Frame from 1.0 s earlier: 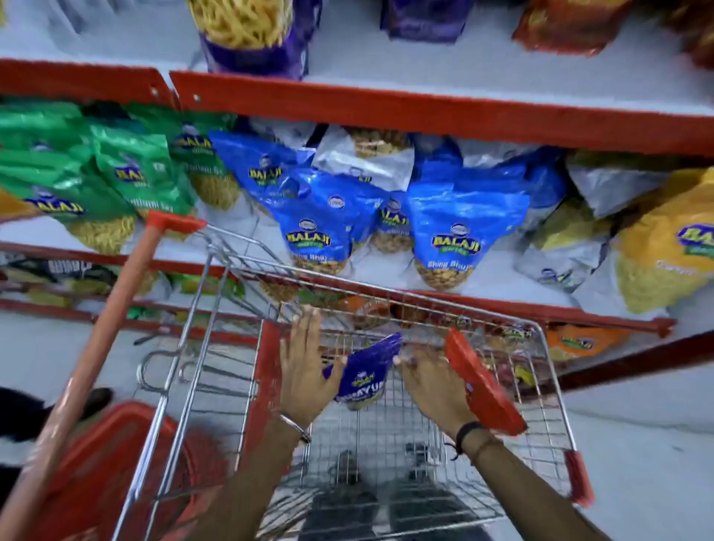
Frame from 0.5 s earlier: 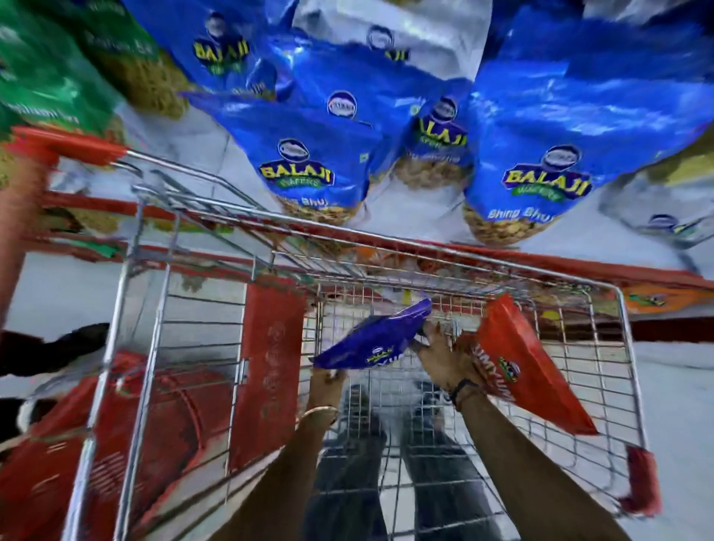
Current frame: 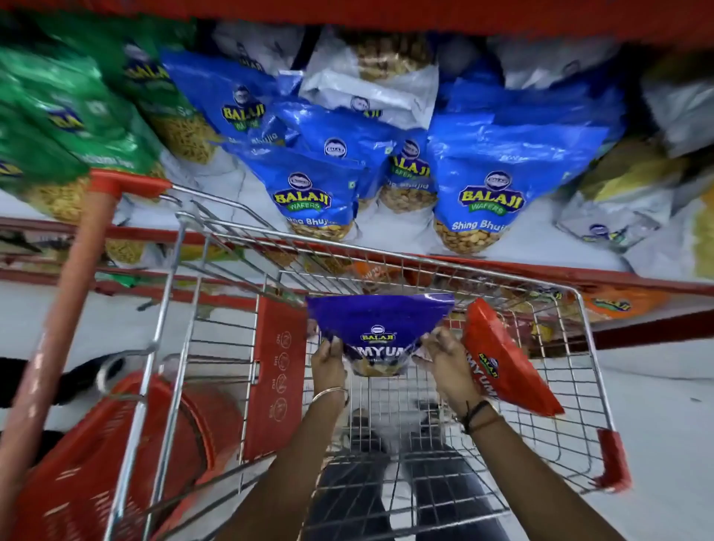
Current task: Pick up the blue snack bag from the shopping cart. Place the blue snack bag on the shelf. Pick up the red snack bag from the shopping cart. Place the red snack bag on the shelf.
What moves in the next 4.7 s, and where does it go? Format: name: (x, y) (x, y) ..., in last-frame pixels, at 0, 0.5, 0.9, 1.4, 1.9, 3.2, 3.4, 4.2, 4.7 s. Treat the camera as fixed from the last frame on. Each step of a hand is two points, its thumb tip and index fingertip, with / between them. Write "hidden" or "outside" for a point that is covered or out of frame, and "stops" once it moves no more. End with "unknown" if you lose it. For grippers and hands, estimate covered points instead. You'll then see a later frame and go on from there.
blue-purple Numyums snack bag: (379, 331) (548, 160) hidden outside outside stops
red Numyums snack bag: (502, 360) (502, 360) (502, 360) hidden hidden (502, 356) (498, 358) (598, 302) hidden
left hand: (340, 338)/(342, 341) (353, 169)/(386, 196) unknown
right hand: (422, 336)/(420, 340) outside/(696, 224) unknown

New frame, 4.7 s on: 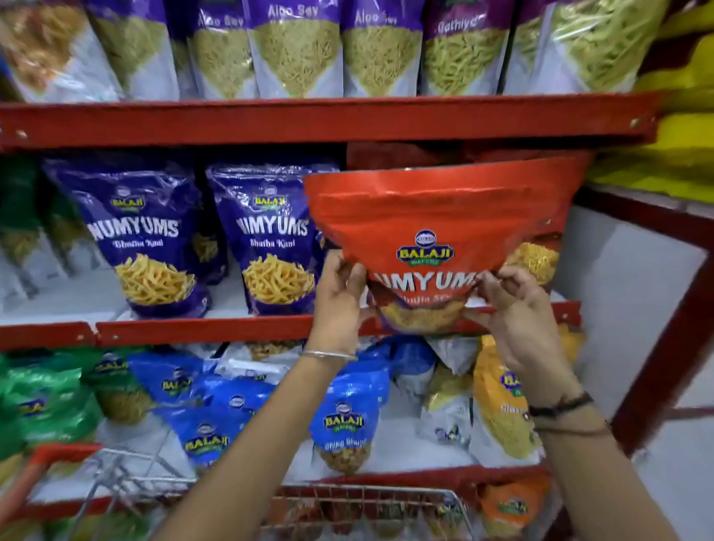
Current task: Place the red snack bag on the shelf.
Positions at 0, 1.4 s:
red Numyums snack bag: (430, 243) (409, 224)
left hand: (365, 264)/(369, 251) (354, 248)/(372, 253)
right hand: (483, 274)/(495, 279) (473, 244)/(441, 262)

